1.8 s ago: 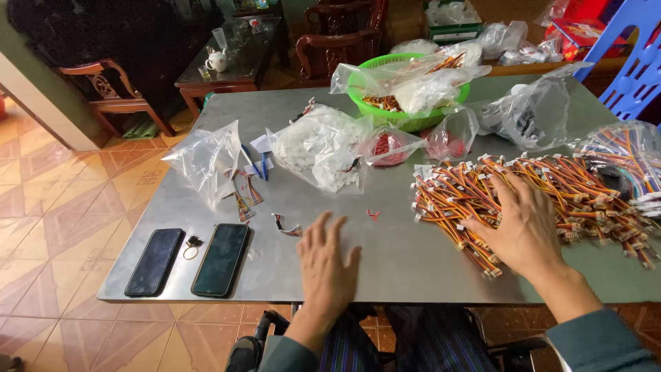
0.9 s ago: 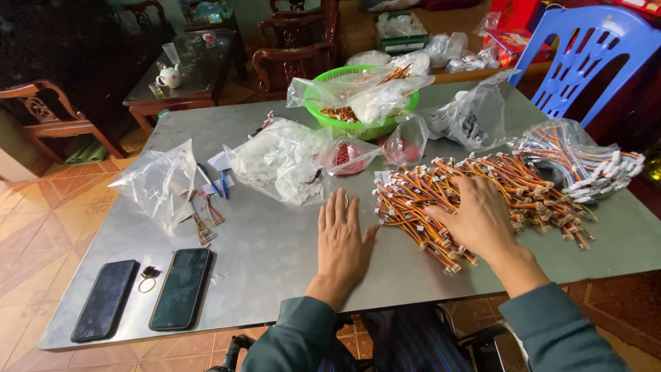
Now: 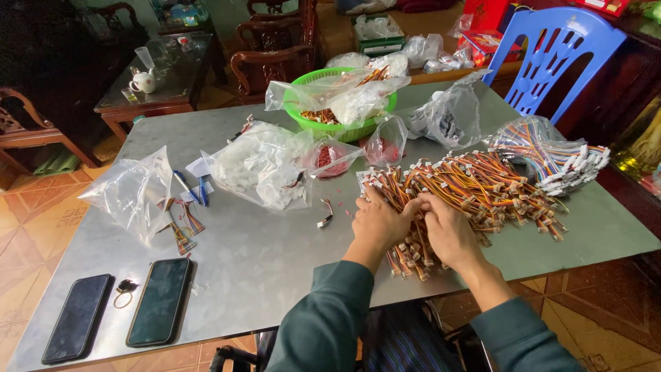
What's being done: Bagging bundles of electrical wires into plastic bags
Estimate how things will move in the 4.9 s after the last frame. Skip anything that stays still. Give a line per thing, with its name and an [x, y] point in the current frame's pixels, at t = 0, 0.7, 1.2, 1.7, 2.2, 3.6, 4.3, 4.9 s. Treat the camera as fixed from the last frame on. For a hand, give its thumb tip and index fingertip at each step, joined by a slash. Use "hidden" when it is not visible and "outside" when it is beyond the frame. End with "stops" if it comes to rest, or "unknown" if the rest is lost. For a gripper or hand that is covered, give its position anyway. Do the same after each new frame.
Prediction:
bundle of orange wires with white connectors: [405, 219] [412, 221] [413, 220] [416, 220] [412, 217] [409, 216] [414, 205] [417, 199]
left hand: [417, 195]/[370, 194] [425, 203]/[375, 190] [423, 216]/[376, 187] [437, 219]/[385, 188] [423, 224]/[383, 188] [432, 232]/[412, 189] [427, 227]/[408, 182] [429, 216]/[390, 153]
right hand: [430, 215]/[415, 200] [442, 214]/[426, 202] [454, 206]/[439, 199] [454, 215]/[425, 197] [440, 211]/[432, 202] [390, 205]/[390, 199] [386, 216]/[396, 188] [389, 211]/[408, 176]

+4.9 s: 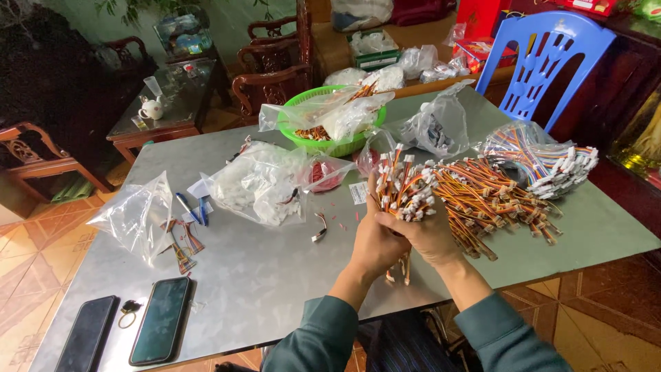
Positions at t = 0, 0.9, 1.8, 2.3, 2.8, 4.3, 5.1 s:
bundle of orange wires with white connectors: [401, 209] [400, 218] [376, 220] [377, 230] [333, 205] [334, 227] [364, 229]
left hand: [412, 225]/[372, 166] [434, 245]/[429, 203] [405, 234]/[394, 222] [398, 239]/[391, 237] [358, 197]/[345, 196] [378, 229]/[360, 224] [389, 246]/[361, 205]
right hand: [376, 221]/[393, 186] [385, 218]/[387, 203] [400, 223]/[428, 110] [351, 238]/[337, 178] [384, 242]/[388, 192] [354, 221]/[355, 190] [352, 223]/[361, 190]

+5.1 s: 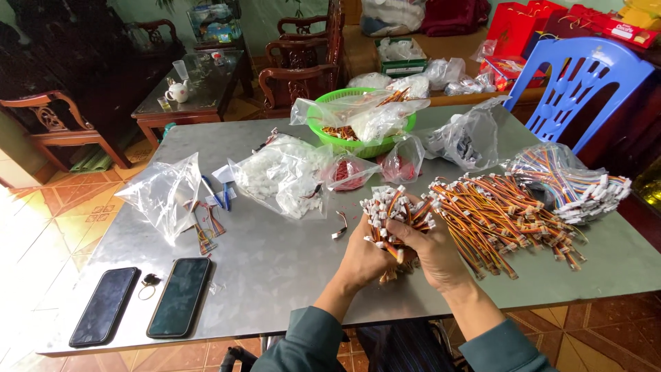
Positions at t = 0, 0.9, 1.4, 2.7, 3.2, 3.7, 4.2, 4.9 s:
bundle of orange wires with white connectors: [393, 229] [399, 225] [381, 225] [376, 254] [372, 261] [370, 262] [381, 263] [372, 264]
single orange wire with white connectors: hidden hidden hidden [402, 206] [413, 213] [453, 164] [410, 253] hidden
left hand: [417, 249]/[391, 206] [418, 247]/[397, 220] [405, 234]/[394, 221] [396, 274]/[375, 260] [392, 281]/[373, 268] [386, 279]/[368, 266] [405, 275]/[418, 239] [390, 282]/[390, 263]
right hand: [384, 222]/[393, 191] [392, 209]/[391, 201] [436, 177]/[425, 168] [411, 182]/[413, 184] [422, 186]/[420, 174] [483, 130]/[500, 94] [401, 222]/[400, 190] [380, 266]/[394, 235]

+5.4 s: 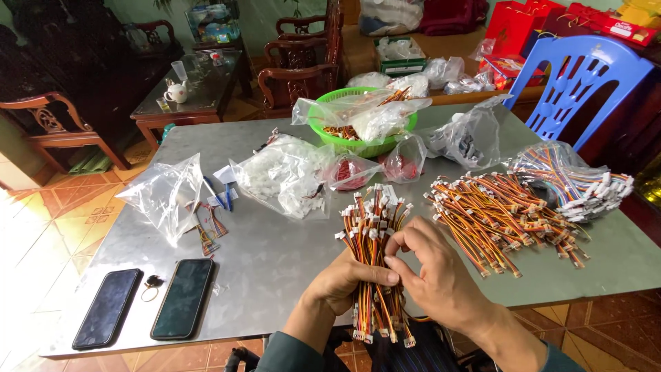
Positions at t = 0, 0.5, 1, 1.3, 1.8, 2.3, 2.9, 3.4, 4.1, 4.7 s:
bundle of orange wires with white connectors: [376, 266] [374, 268] [392, 281] [391, 282] [388, 282] [384, 291] [357, 249] [331, 262] [347, 257] [385, 306]
left hand: [398, 281]/[393, 259] [395, 283]/[395, 260] [412, 302]/[415, 286] [413, 305]/[422, 265] [414, 306]/[408, 283] [407, 313]/[385, 281] [382, 232]/[368, 233] [332, 225]/[331, 240] [356, 229]/[353, 254] [420, 330]/[413, 311]
right hand: [389, 260]/[393, 257] [390, 251]/[401, 248] [379, 254]/[394, 207] [368, 273]/[386, 201] [397, 282]/[370, 193] [400, 275]/[373, 199] [378, 286]/[385, 234] [364, 325]/[362, 277] [374, 301]/[377, 265] [362, 298]/[364, 264]

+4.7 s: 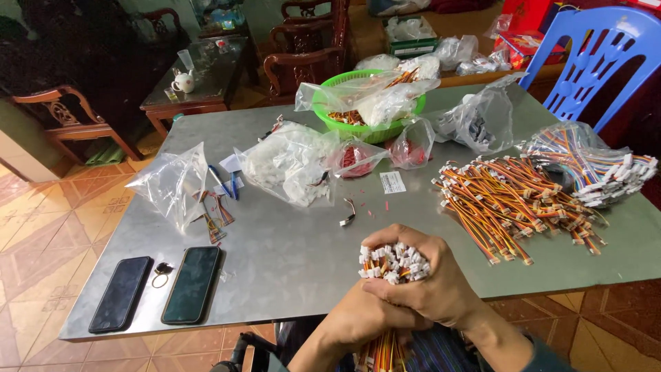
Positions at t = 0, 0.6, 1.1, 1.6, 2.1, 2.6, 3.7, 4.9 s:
bundle of orange wires with white connectors: [389, 295] [384, 302] [380, 300] [374, 298] [381, 295] [377, 292] [389, 291] [386, 283]
single orange wire with white connectors: hidden hidden hidden [397, 267] [400, 276] [396, 259] [404, 236] [410, 234]
left hand: [425, 318]/[418, 299] [420, 328]/[401, 312] [420, 312]/[406, 284] [409, 311]/[393, 286] [414, 312]/[410, 280] [406, 308]/[388, 288] [418, 303]/[403, 273] [417, 291]/[394, 271]
right hand: [365, 286]/[367, 252] [410, 301]/[378, 208] [386, 267]/[386, 270] [413, 252]/[412, 253] [408, 260]/[398, 232] [396, 258]/[386, 256] [410, 221]/[398, 237] [400, 240]/[394, 241]

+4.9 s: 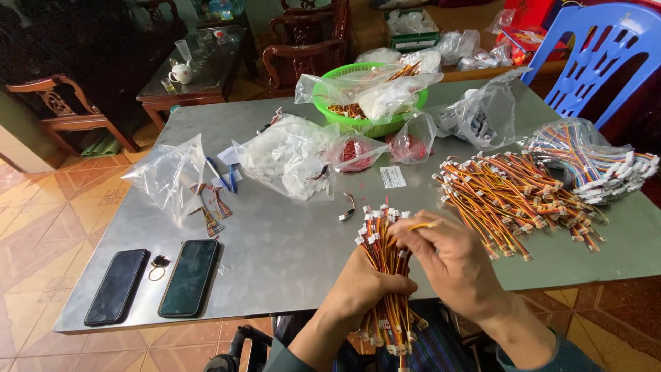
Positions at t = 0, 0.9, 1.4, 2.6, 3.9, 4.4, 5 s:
bundle of orange wires with white connectors: [386, 277] [386, 271] [385, 283] [362, 267] [383, 310] [355, 267] [343, 263]
single orange wire with white connectors: [411, 228] [422, 265] [440, 239] [394, 282] hidden hidden hidden
left hand: [417, 285]/[394, 266] [413, 282]/[399, 269] [415, 298]/[405, 270] [382, 255]/[376, 256] [421, 331]/[416, 291] [372, 249]/[365, 243] [365, 243]/[354, 234]
right hand: [401, 234]/[395, 235] [407, 262]/[398, 248] [429, 240]/[410, 241] [424, 281]/[385, 269] [387, 326]/[343, 255] [444, 295]/[442, 191] [419, 260]/[393, 309]

